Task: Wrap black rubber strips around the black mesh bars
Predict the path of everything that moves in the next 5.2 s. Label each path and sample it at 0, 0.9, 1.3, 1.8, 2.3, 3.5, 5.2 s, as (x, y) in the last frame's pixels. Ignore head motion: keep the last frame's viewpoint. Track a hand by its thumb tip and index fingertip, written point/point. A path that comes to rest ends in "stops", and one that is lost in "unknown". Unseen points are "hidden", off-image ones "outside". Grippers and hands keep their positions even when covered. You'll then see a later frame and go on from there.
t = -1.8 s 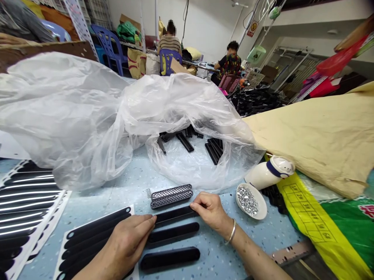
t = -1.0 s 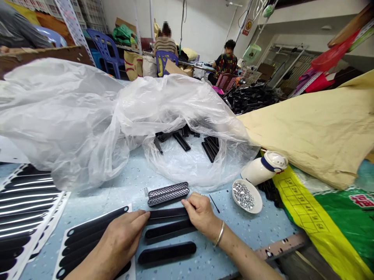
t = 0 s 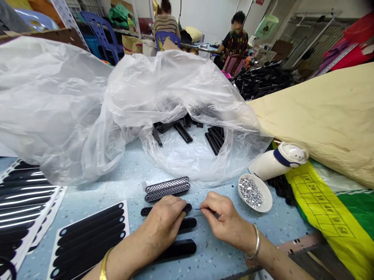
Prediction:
thin black pick tool: (202, 209) (197, 206) (199, 210) (196, 207) (196, 203) (200, 206) (221, 193)
left hand: (184, 210)/(192, 210) (182, 210)/(188, 215) (182, 212)/(190, 212) (181, 211)/(187, 219) (183, 212)/(190, 215) (181, 216)/(185, 219) (173, 214)/(180, 221)
right hand: (204, 208)/(200, 216) (192, 207)/(192, 216) (198, 208)/(193, 215) (198, 205)/(198, 217) (195, 208)/(195, 215) (194, 209)/(193, 215) (194, 206)/(196, 216)

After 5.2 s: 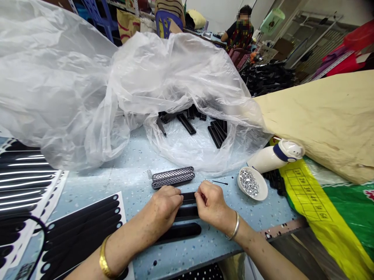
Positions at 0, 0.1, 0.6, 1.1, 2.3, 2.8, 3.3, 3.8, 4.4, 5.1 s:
black mesh bar: (173, 181) (173, 181) (173, 181) (173, 181) (173, 181) (173, 181) (173, 181) (173, 181) (173, 181) (170, 189)
white sheet of black rubber strips: (82, 242) (82, 242) (82, 242) (82, 242) outside outside outside outside (80, 252) (80, 252)
black rubber strip: hidden hidden hidden hidden outside outside outside (184, 189) (178, 201) (189, 187)
left hand: (180, 200)/(185, 206) (180, 200)/(185, 206) (181, 200)/(186, 206) (180, 199)/(184, 206) outside outside outside (128, 239)/(129, 225) (165, 191)/(160, 201) (149, 195)/(153, 189)
right hand: (199, 193)/(201, 202) (199, 193)/(201, 202) (198, 193)/(202, 200) (191, 191)/(197, 200) outside outside outside (173, 197)/(170, 189) (188, 203)/(183, 201) (192, 191)/(190, 188)

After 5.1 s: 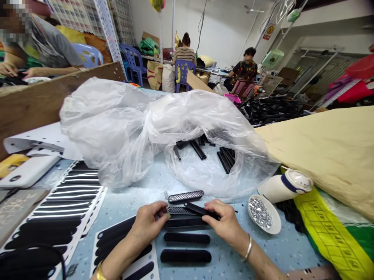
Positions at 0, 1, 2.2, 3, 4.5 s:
black rubber strip: (202, 210) (185, 211) stops
right hand: (205, 215)/(203, 211) (193, 212)/(189, 210) (192, 212)/(190, 212) (192, 213)/(190, 212) (192, 213)/(190, 208)

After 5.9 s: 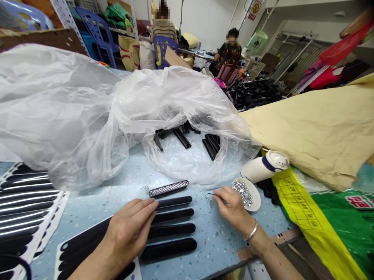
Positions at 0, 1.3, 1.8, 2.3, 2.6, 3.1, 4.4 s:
thin black pick tool: (214, 194) (200, 201) (200, 201) (210, 189) (214, 190) stops
left hand: (155, 211)/(164, 203) (183, 203)/(190, 203) (184, 202)/(190, 203) (185, 201)/(191, 203) (184, 203)/(188, 206) (174, 205)/(182, 208) (167, 204)/(172, 211)
right hand: (216, 193)/(213, 196) (197, 199)/(194, 205) (195, 199)/(193, 205) (211, 195)/(204, 193) (192, 200)/(193, 204) (190, 198)/(193, 202) (190, 201)/(196, 204)

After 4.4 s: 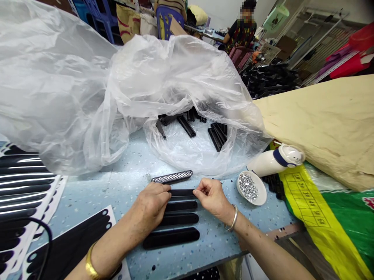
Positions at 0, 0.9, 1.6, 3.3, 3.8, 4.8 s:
black mesh bar: (174, 194) (167, 208) stops
black mesh bar: (172, 178) (172, 178) (172, 178) (172, 178) (172, 178) (168, 194)
white sheet of black rubber strips: (73, 255) (73, 255) outside hidden (39, 220) (39, 220)
black rubber strip: (174, 193) (167, 207) stops
black rubber strip: hidden hidden outside (179, 204) (193, 186) (179, 192)
left hand: (168, 194)/(173, 202) (134, 201)/(139, 191) outside unknown
right hand: (193, 191)/(199, 195) (194, 194)/(190, 203) outside (183, 214)/(185, 202) (184, 187)/(185, 189) (174, 194)/(177, 194)

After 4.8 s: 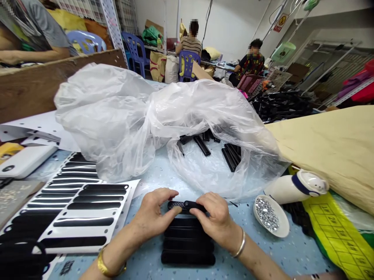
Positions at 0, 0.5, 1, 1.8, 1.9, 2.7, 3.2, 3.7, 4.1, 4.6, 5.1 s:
black rubber strip: (198, 207) (187, 208) stops
left hand: (177, 207)/(180, 198) (179, 202)/(174, 210) (168, 208)/(173, 198) (169, 210)/(174, 207) (169, 210)/(174, 207) (170, 206)/(175, 204) (172, 202)/(175, 206) (174, 202)/(177, 205) (175, 198)/(177, 204) (176, 204)/(178, 207) (176, 204)/(178, 207)
right hand: (193, 208)/(195, 208) (195, 211)/(190, 205) (193, 208)/(189, 206) (190, 208)/(187, 208) (190, 208)/(186, 208) (190, 208)/(187, 209) (190, 208)/(187, 209) (190, 208)/(187, 211) (190, 208)/(187, 211) (191, 209)/(188, 207) (197, 208)/(192, 203)

